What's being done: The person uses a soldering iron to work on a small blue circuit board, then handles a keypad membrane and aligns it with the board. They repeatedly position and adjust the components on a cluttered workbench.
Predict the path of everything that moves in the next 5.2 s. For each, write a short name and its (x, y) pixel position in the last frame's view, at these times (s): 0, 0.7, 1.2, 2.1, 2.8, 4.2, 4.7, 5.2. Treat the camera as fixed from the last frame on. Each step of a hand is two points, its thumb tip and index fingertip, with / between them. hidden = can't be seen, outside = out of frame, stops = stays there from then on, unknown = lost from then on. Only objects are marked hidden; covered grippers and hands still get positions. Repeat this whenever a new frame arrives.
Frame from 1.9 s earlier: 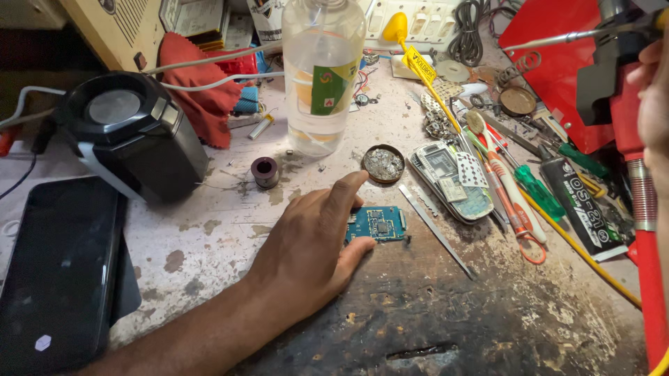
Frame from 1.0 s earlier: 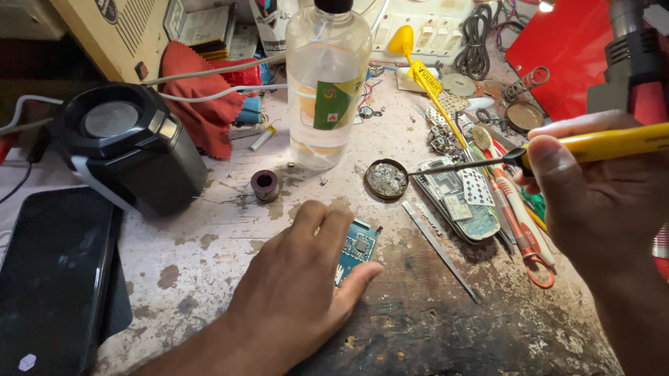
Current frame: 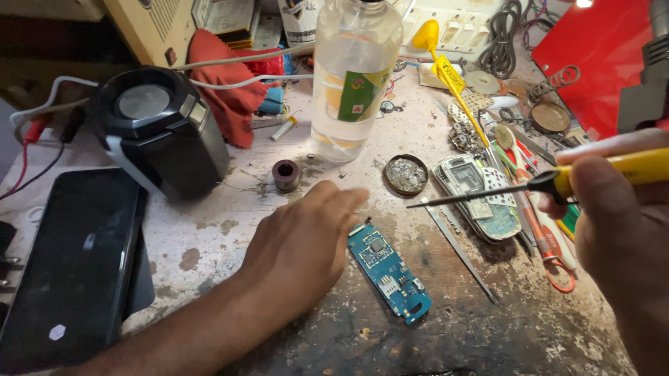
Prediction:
yellow-handled soldering iron: (570, 180) (522, 206) (515, 205) (510, 195) (544, 182) (615, 83) stops
left hand: (356, 221)/(361, 189) (369, 224)/(358, 221) (366, 223)/(355, 220) (366, 221)/(354, 220) (362, 210)/(354, 207) (368, 202)/(362, 198) (384, 217)/(379, 213) (389, 211)/(383, 209)
right hand: (578, 159)/(569, 164) (516, 200)/(529, 186) (509, 196)/(519, 186) (512, 176)/(520, 177) (554, 165)/(553, 170) (543, 117)/(570, 108) (399, 222)/(407, 201) (424, 210)/(425, 190)

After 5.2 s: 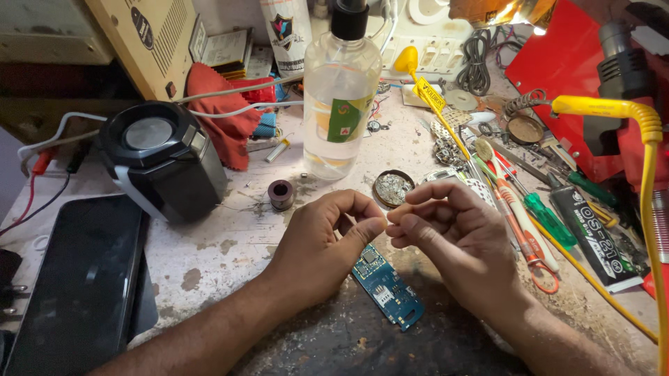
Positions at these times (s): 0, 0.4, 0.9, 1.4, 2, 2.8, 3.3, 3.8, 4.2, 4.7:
left hand: (380, 223)/(375, 221) (381, 226)/(376, 224) (385, 230)/(380, 221) (383, 229)/(382, 224) (384, 232)/(385, 226) (385, 235)/(379, 241) (381, 230)/(379, 233) (383, 227)/(382, 217) (386, 226)/(381, 221) (360, 206)/(356, 207)
right hand: (413, 220)/(413, 202) (407, 225)/(414, 201) (407, 225)/(418, 188) (406, 227)/(419, 179) (407, 229)/(416, 180) (404, 235)/(427, 201) (406, 231)/(428, 191) (398, 231)/(412, 195) (398, 232)/(407, 196) (384, 259)/(394, 224)

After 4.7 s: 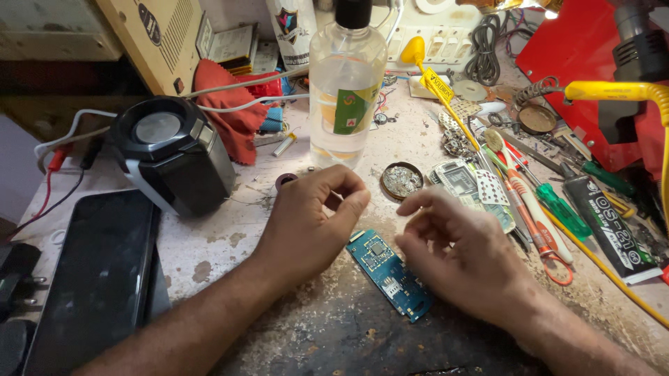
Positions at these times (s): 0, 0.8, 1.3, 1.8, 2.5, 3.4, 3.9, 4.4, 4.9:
small blue circuit board: (390, 275) (403, 245) (415, 249) (424, 260) (420, 265) (417, 268) (427, 274) (428, 273) (433, 269)
left hand: (366, 198)/(362, 199) (358, 205)/(360, 214) (381, 230)/(380, 234) (392, 244)/(391, 244) (390, 239)/(388, 245) (389, 241)/(389, 243) (398, 249)/(394, 250) (399, 247)/(394, 246) (400, 246)/(397, 244)
right hand: (391, 251)/(401, 216) (398, 263)/(393, 215) (409, 232)/(396, 222) (418, 230)/(403, 229) (413, 235)/(400, 234) (415, 231)/(410, 200) (422, 236)/(427, 203) (425, 240)/(426, 198) (428, 221)/(425, 191)

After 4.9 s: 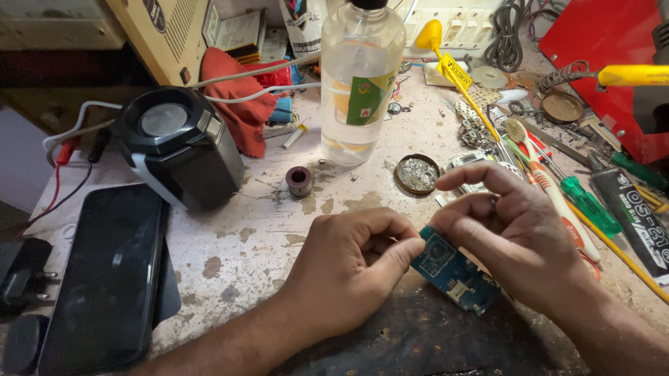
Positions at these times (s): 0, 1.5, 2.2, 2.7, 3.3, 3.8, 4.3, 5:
small blue circuit board: (455, 272) (435, 254) (420, 249) (423, 257) (423, 262) (423, 262) (423, 262) (420, 257)
left hand: (419, 246)/(415, 245) (405, 231)/(403, 234) (374, 212)/(365, 217) (384, 223)/(377, 223) (404, 234)/(410, 214) (387, 236)/(394, 223) (373, 232)/(371, 227) (371, 215)/(367, 211)
right hand: (447, 219)/(443, 188) (425, 229)/(424, 197) (411, 275)/(405, 221) (412, 284)/(408, 232) (424, 238)/(419, 236) (430, 238)/(425, 245) (499, 166)/(497, 152) (418, 268)/(425, 224)

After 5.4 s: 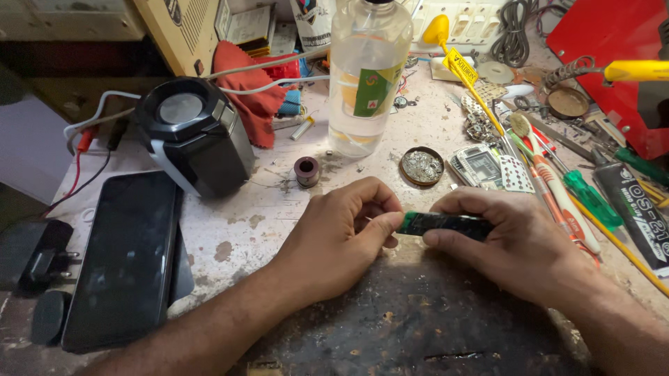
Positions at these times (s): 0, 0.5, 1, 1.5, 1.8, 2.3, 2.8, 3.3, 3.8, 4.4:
small blue circuit board: (444, 226) (451, 216) (420, 206) (404, 181) (405, 180) (408, 186) stops
left hand: (395, 218)/(392, 220) (396, 205)/(393, 207) (405, 210)/(406, 209) (391, 191)/(393, 190) (393, 191)/(396, 190) (390, 191)/(395, 194) (401, 206)/(405, 200) (394, 195)/(399, 193) (399, 199)/(406, 199) (397, 197)/(401, 196)
right hand: (430, 243)/(430, 217) (461, 217)/(460, 194) (444, 213)/(430, 185) (445, 231)/(430, 180) (448, 231)/(432, 179) (449, 231)/(430, 181) (449, 233)/(431, 191) (445, 236)/(437, 185) (441, 238)/(437, 190) (447, 235)/(432, 187)

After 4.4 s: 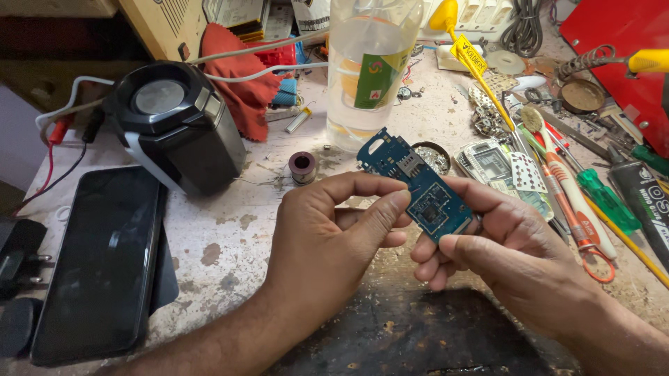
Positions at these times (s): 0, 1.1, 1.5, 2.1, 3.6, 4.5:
small blue circuit board: (415, 186) (415, 200) (422, 208) (418, 209) (417, 206) (419, 203)
left hand: (400, 200)/(404, 197) (404, 205)/(406, 205) (414, 220)/(413, 214) (409, 211)/(407, 208) stops
right hand: (454, 239)/(436, 186) (443, 256)/(424, 177) (439, 264)/(432, 188) (447, 261)/(426, 193) (440, 254)/(428, 197) (431, 259)/(421, 207)

